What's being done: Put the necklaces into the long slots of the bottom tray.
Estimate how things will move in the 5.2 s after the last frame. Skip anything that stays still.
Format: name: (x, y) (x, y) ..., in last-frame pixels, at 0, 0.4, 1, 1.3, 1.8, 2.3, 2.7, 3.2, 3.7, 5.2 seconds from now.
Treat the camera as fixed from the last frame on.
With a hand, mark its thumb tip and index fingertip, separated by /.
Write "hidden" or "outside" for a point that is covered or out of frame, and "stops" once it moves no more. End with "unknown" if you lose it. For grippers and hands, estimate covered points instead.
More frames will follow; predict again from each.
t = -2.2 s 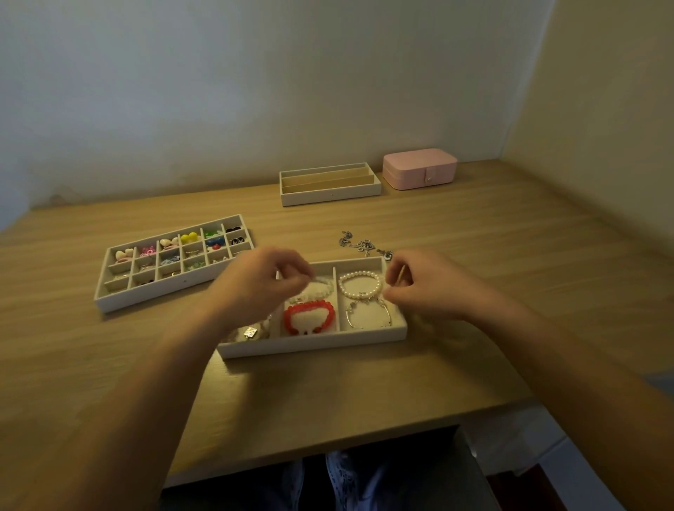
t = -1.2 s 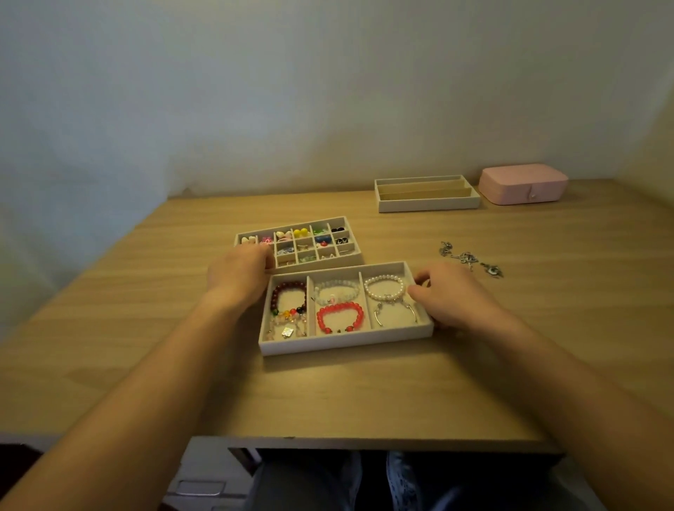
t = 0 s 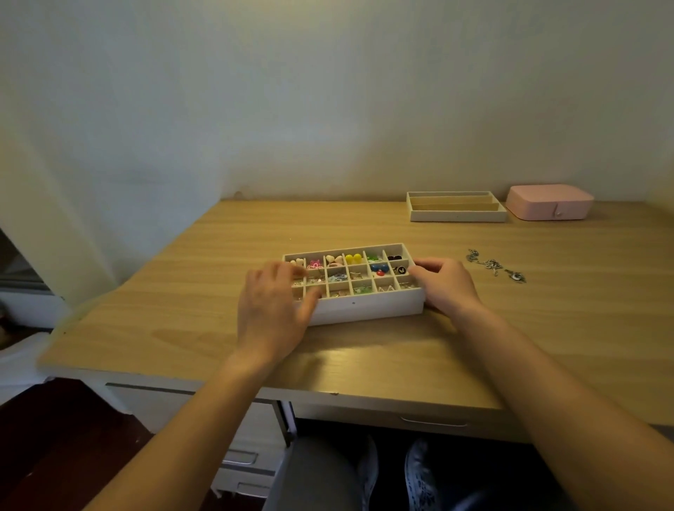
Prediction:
white grid tray of earrings: (351, 275) (349, 273) (353, 267) (363, 252) (360, 238) stops
white tray of bracelets: (356, 313) (354, 311) (357, 308) (363, 290) (329, 276) stops
white tray with long slots: (455, 206) (455, 206) (455, 206) (455, 206) (455, 206) (455, 204) (473, 192) (505, 289) (449, 311) (445, 284)
silver necklace with round pendant: (516, 276) (516, 276) (516, 276) (516, 276) (516, 276) (516, 276) (516, 276) (516, 276) (516, 276) (443, 231)
left hand: (314, 287)/(304, 273) (284, 290)/(300, 281) (287, 283)/(301, 281) (308, 260)/(311, 259) (429, 205)/(417, 192) (433, 198)/(420, 203) (426, 188)/(424, 191) (441, 290)/(431, 275) (387, 308)/(387, 300) (460, 237)/(445, 218)
right hand: (411, 265)/(412, 258) (415, 258)/(414, 254) (418, 256)/(417, 253) (421, 245)/(418, 247) (496, 211)/(491, 208) (493, 203)/(499, 206) (535, 192)/(536, 195) (584, 285)/(576, 293) (517, 304)/(517, 310) (448, 217)/(442, 215)

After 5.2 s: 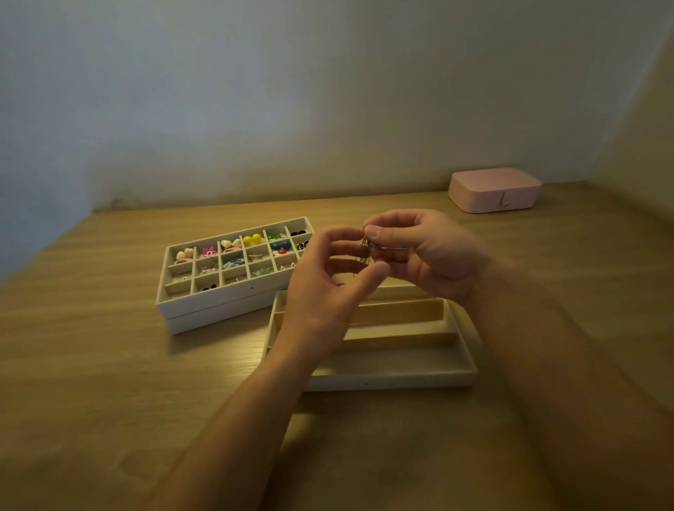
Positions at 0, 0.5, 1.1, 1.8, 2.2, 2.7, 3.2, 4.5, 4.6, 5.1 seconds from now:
silver necklace with round pendant: (366, 251) (354, 276) (359, 275) (348, 280) (360, 275) (355, 283) (343, 286) (371, 242) (371, 246) (361, 246)
left hand: (385, 266)/(364, 235) (367, 266)/(360, 241) (361, 266)/(363, 261) (348, 251)/(360, 273) (350, 248)/(338, 293) (364, 263)/(363, 247) (349, 264)/(348, 256) (301, 234)/(309, 249) (290, 221)/(296, 236) (292, 255)/(282, 277)
right hand: (366, 235)/(360, 231) (369, 259)/(356, 238) (375, 249)/(365, 230) (360, 259)/(350, 250) (375, 243)/(373, 247) (370, 249)/(361, 240) (373, 245)/(360, 243) (433, 217)/(424, 215) (432, 210)/(426, 211) (424, 237)/(425, 234)

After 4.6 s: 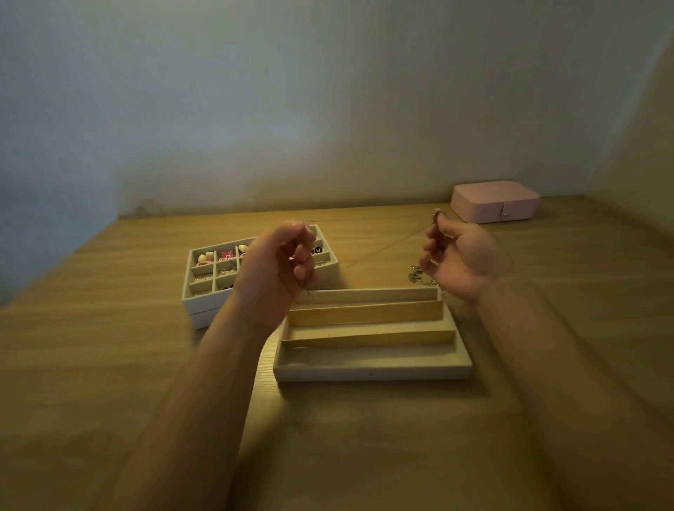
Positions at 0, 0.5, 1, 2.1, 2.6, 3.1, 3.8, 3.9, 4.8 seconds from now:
silver necklace with round pendant: (377, 251) (366, 252) (359, 281) (369, 298) stops
left hand: (305, 227)/(311, 240) (307, 257)/(297, 277) (308, 294)/(308, 295) (316, 298)/(330, 294) (296, 317)/(303, 312) (296, 322)/(307, 315) (297, 292)/(313, 307) (294, 293)/(307, 309) (360, 254)/(374, 265)
right hand: (432, 219)/(427, 220) (425, 244)/(426, 241) (421, 288)/(415, 285) (431, 286)/(422, 294) (437, 317)/(434, 315) (436, 327)/(439, 323) (436, 295)/(420, 311) (437, 296)/(420, 310) (423, 267)/(418, 266)

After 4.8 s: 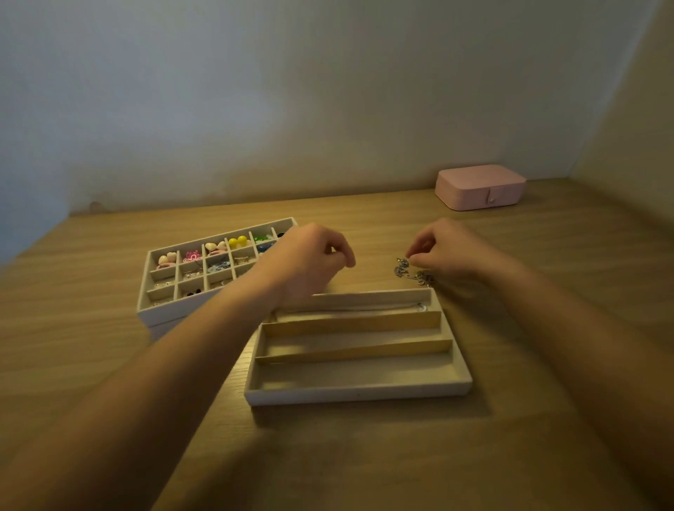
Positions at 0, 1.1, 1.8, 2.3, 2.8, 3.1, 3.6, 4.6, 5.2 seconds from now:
silver necklace with openwork charm: (402, 268) (359, 265) (354, 276) (364, 258) (358, 256) (354, 264) (361, 251) (367, 259) (347, 261)
left hand: (341, 250)/(357, 262) (363, 247)/(359, 231) (347, 260)/(353, 257) (350, 264)/(356, 263) (369, 270)/(358, 242) (351, 258)/(355, 248) (347, 248)/(362, 272) (263, 253)/(274, 258) (241, 304)/(254, 286)
right hand: (410, 260)/(405, 259) (362, 231)/(360, 219) (362, 260)/(352, 255) (379, 232)/(372, 230) (364, 242)/(358, 238) (363, 240)/(358, 240) (370, 231)/(364, 234) (444, 210)/(437, 208) (450, 226)/(442, 210)

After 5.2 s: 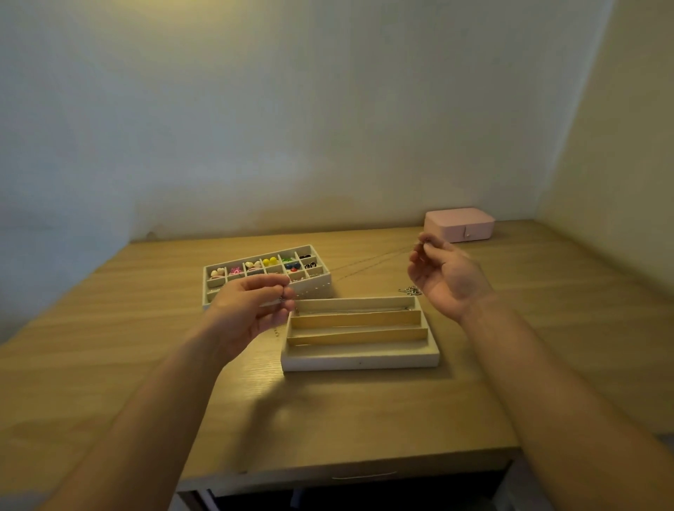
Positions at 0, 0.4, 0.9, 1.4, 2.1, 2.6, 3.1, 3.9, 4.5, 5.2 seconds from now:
silver necklace with openwork charm: (353, 269) (353, 280) (343, 291) (350, 311) (350, 321) (350, 328) (346, 328) (363, 328) stops
left hand: (283, 294)/(291, 283) (269, 278)/(274, 273) (279, 300)/(284, 288) (285, 297)/(287, 302) (295, 296)/(295, 295) (303, 296)/(303, 295) (307, 304)/(308, 301) (294, 313)/(308, 313) (304, 315)/(310, 310) (296, 318)/(303, 315)
right hand: (422, 247)/(415, 235) (437, 250)/(426, 255) (398, 277)/(399, 272) (415, 302)/(412, 299) (414, 316)/(414, 310) (414, 325)/(410, 321) (418, 313)/(411, 307) (405, 302)/(407, 299) (415, 293)/(414, 294) (415, 317)/(410, 316)

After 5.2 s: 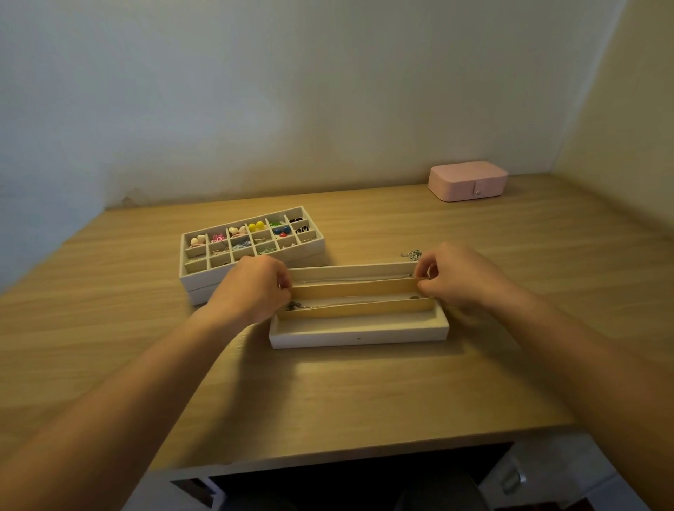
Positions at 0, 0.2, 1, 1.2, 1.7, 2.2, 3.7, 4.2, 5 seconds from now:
thin silver chain necklace: (413, 255) (413, 255) (413, 255) (413, 255) (413, 255) (413, 249) (373, 223) (362, 200) (365, 201)
left hand: (285, 289)/(293, 285) (298, 293)/(291, 289) (283, 311)/(291, 307) (285, 312)/(292, 307) (341, 275)/(294, 264) (367, 220)/(363, 232) (344, 218)/(357, 216) (321, 208)/(333, 213) (364, 231)/(373, 246)
right hand: (418, 285)/(413, 283) (415, 277)/(416, 282) (431, 308)/(426, 310) (430, 310)/(427, 309) (441, 245)/(426, 248) (410, 258)/(415, 255) (393, 212)/(371, 236) (401, 203)/(418, 223) (375, 166)/(362, 179)

